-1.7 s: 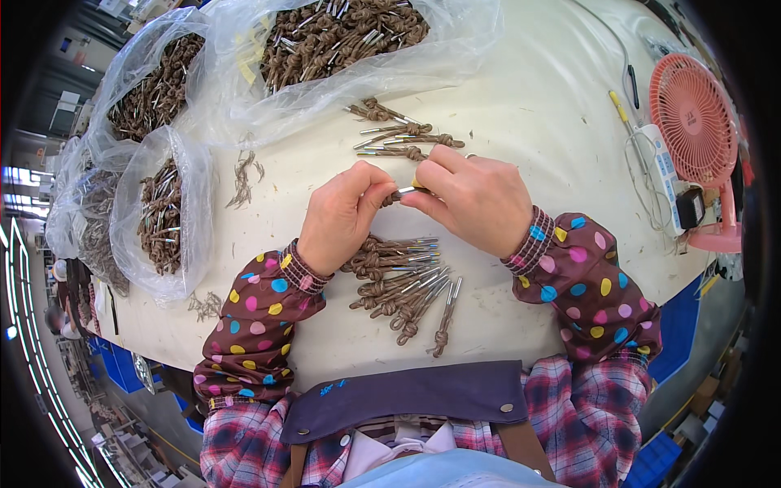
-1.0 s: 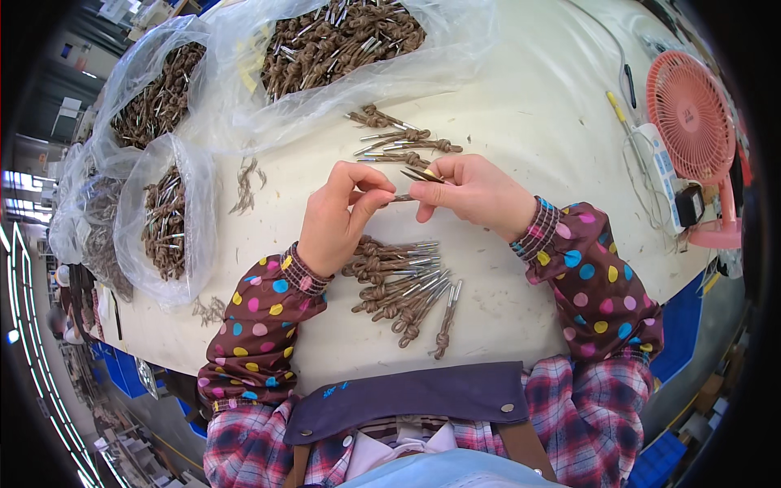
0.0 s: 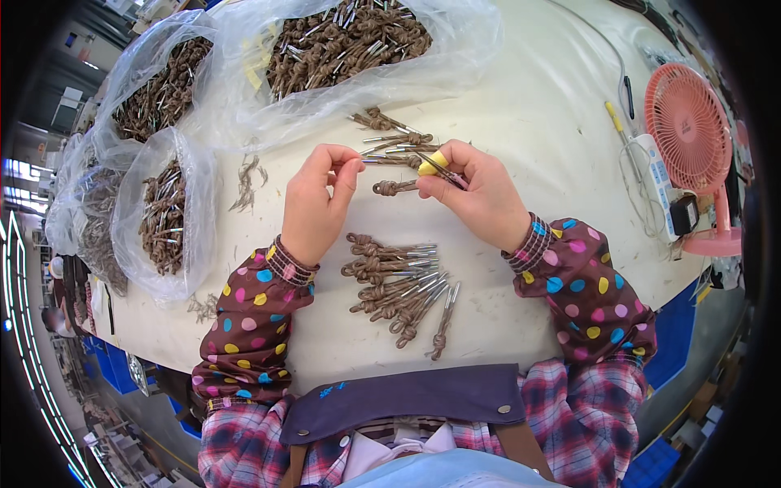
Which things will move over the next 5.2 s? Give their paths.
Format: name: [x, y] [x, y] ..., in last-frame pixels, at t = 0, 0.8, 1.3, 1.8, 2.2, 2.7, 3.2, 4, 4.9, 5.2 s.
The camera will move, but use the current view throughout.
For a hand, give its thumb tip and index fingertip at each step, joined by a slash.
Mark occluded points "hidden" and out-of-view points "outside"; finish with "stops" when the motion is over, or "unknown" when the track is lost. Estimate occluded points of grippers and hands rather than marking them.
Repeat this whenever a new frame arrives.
small metal thread snips: [445, 173] [442, 174] [439, 182] [444, 184] [424, 188] [410, 188] [410, 192] [417, 193] [438, 178] [438, 176]
knotted brown cord with metal tips: [411, 185] [408, 191] [410, 203] [408, 193] [402, 189] [399, 186] [397, 191] [395, 195] [407, 181] [409, 179]
left hand: [360, 169]/[355, 159] [379, 189]/[374, 185] [376, 213]/[398, 196] [385, 199]/[387, 189] [382, 188]/[381, 180] [375, 184]/[380, 176] [384, 193]/[382, 182] [385, 195]/[382, 183] [335, 160]/[345, 144] [372, 194]/[395, 159]
right hand: [420, 183]/[426, 178] [419, 187]/[424, 182] [419, 195]/[423, 190] [418, 190]/[427, 178] [419, 205]/[437, 175] [412, 202]/[435, 187] [407, 201]/[432, 193] [406, 199]/[433, 190] [416, 193]/[430, 177] [422, 187]/[432, 177]

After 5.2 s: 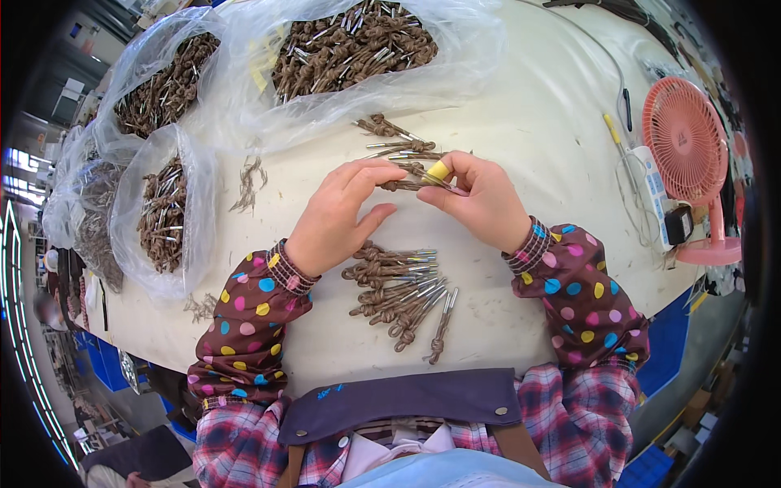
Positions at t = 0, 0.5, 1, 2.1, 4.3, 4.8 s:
small metal thread snips: [439, 183] [440, 188] [456, 161] [430, 178] [379, 205] [378, 205]
knotted brown cord with metal tips: [411, 185] [413, 197] [433, 281] stops
knotted brown cord with metal tips: hidden hidden hidden [388, 191] [366, 213] [366, 214]
left hand: [374, 198]/[399, 165] [378, 186]/[399, 205] [372, 157]/[386, 138] [391, 206]/[387, 187] [357, 194]/[356, 202] [360, 196]/[355, 202]
right hand: [423, 194]/[433, 185] [419, 197]/[428, 183] [447, 167]/[448, 138] [407, 186]/[405, 178] [383, 212]/[403, 199] [383, 213]/[405, 201]

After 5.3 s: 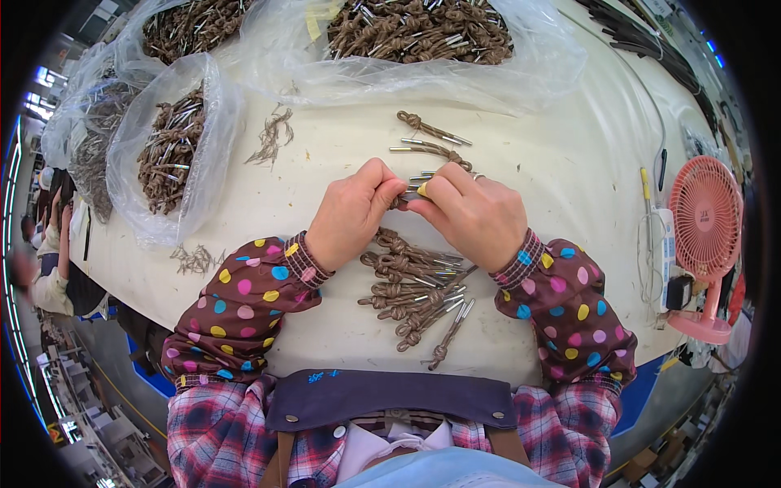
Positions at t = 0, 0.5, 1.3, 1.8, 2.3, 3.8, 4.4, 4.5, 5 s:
small metal thread snips: [414, 195] [446, 190] [455, 182] [434, 198] [418, 198] [471, 217] [454, 253] [473, 228] [471, 173]
knotted brown cord with metal tips: [400, 203] [408, 199] [419, 198] [407, 195] [407, 199] [443, 215] [432, 255] [425, 259] [425, 259]
left hand: [398, 179]/[393, 188] [396, 185]/[396, 172] [394, 196]/[402, 184] [393, 184]/[391, 183] [396, 188]/[393, 184] [413, 202]/[423, 189] [448, 204]/[464, 188] [439, 194]/[452, 180] [391, 159]/[393, 136]
right hand: [417, 205]/[444, 201] [425, 198]/[432, 196] [431, 193]/[435, 188] [429, 205]/[449, 171] [421, 205]/[447, 196] [447, 227]/[459, 215] [432, 280]/[439, 249] [444, 248]/[454, 220] [446, 172]/[452, 164]

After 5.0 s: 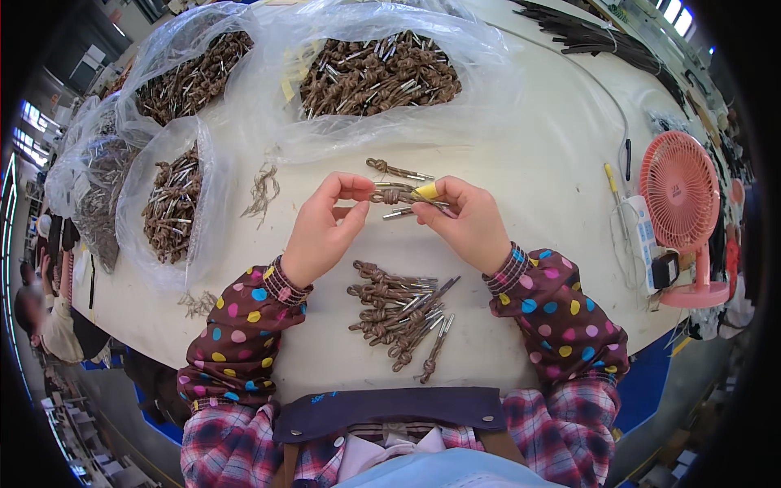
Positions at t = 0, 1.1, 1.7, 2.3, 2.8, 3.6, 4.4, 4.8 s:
small metal thread snips: [437, 205] [426, 222] [414, 225] [402, 224] [428, 210] [429, 216] [425, 217] [403, 224]
knotted brown cord with metal tips: [409, 198] [401, 219] [391, 226] [391, 230] [399, 222] [397, 224] stops
left hand: [366, 203]/[367, 183] [363, 197]/[362, 197] [380, 214]/[374, 217] [382, 216]/[377, 218] [378, 212]/[376, 213] [382, 221]/[379, 214] stops
right hand: [415, 208]/[421, 200] [406, 227]/[413, 221] [401, 233]/[420, 213] [402, 232]/[425, 224] [408, 214]/[429, 206] [408, 225]/[417, 218] [404, 223]/[416, 210] [407, 235]/[427, 221]

